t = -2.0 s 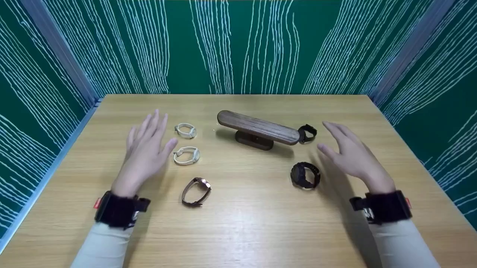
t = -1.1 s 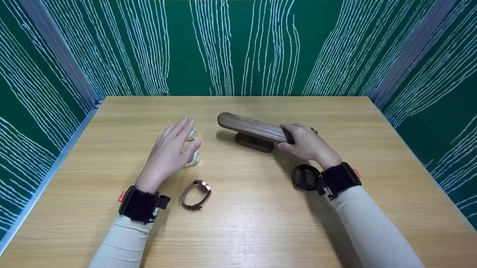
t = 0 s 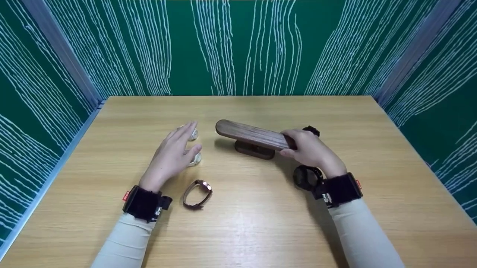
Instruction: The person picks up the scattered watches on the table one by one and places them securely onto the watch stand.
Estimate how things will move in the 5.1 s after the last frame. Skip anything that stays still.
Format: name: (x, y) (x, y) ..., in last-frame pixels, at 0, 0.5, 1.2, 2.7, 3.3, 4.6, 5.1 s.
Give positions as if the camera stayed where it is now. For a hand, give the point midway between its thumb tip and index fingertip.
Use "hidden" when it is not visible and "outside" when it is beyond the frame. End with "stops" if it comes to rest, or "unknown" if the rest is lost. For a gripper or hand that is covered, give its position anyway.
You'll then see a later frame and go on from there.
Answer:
wooden T-shaped watch stand: (257, 137) (257, 139) (256, 146) (254, 150) stops
left hand: (208, 132) (213, 129) (221, 130) (230, 144) (227, 146) stops
right hand: (289, 142) (289, 142) (290, 147) (289, 149) (288, 149) (288, 148) (304, 146)

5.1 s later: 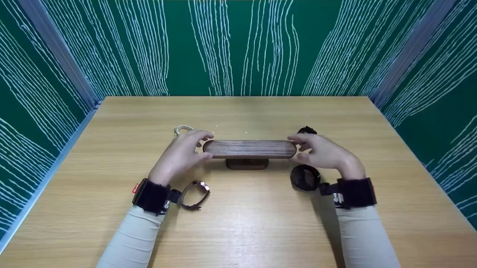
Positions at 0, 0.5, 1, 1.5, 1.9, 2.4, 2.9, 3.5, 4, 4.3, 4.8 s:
large round black sports watch: (305, 177) (305, 177) (305, 177) (305, 178) (304, 176) (292, 165) (267, 151) (252, 149) (252, 149) (252, 148) (242, 141)
left hand: (223, 145) (230, 145) (235, 148) (234, 147) (235, 147) (238, 146) (249, 153) (251, 152) (252, 151) (253, 151) (242, 144)
right hand: (302, 146) (312, 155) (310, 164) (310, 167) (311, 164) (303, 154) (286, 148) (273, 148) (272, 152) (271, 153) (275, 145)

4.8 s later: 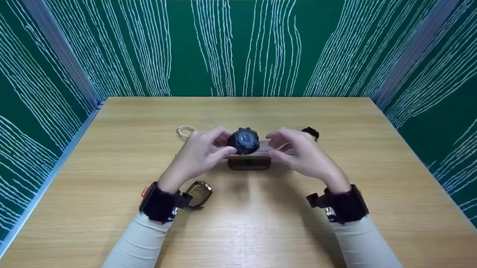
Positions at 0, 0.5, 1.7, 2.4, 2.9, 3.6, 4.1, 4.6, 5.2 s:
large round black sports watch: (244, 141) (215, 120) (200, 132) (210, 141) (213, 143) (220, 145) (225, 146) (230, 146) (238, 147)
left hand: (245, 144) (217, 125) (206, 136) (215, 146) (218, 149) (228, 153) (234, 156) (239, 155) (245, 158)
right hand: (278, 145) (291, 136) (294, 140) (291, 144) stops

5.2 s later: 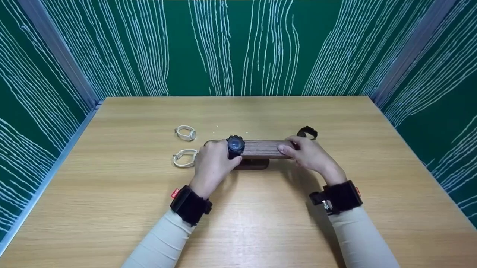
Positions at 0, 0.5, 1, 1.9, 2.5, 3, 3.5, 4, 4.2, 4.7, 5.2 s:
left hand: (243, 157) (244, 157) (245, 158) (247, 159) (247, 160) (244, 159) (225, 147) (203, 140) (202, 145) (199, 158) (202, 166)
right hand: (290, 143) (290, 144) (289, 144) (289, 143) (290, 144) (290, 144) (291, 136) (283, 134) (280, 135) (275, 139) (272, 142)

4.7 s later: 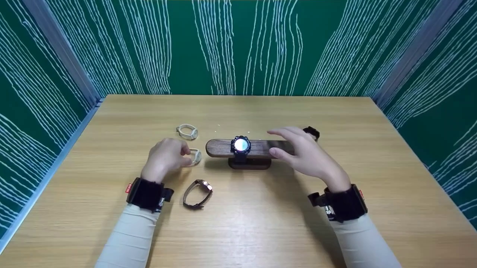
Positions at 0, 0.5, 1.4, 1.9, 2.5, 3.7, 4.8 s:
white watch with round dial: (192, 156) (194, 156) (194, 139) (220, 132) (249, 150) (251, 152) (254, 150)
left hand: (201, 157) (203, 165) (205, 142) (227, 134) (255, 150) (254, 150) (248, 143)
right hand: (278, 139) (274, 142) (273, 143) (271, 141) (261, 152) (265, 156) (271, 153)

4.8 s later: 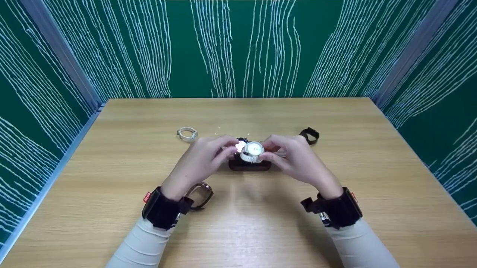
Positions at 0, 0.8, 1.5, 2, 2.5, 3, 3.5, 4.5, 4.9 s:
white watch with round dial: (253, 151) (292, 124) (300, 136) (294, 144) (293, 146) (292, 146) (290, 147) (284, 147) (282, 147)
left hand: (247, 145) (220, 138) (224, 143) stops
right hand: (270, 154) (307, 126) (313, 136) (306, 145) (306, 149) (306, 151) (303, 154) (296, 153) (293, 153)

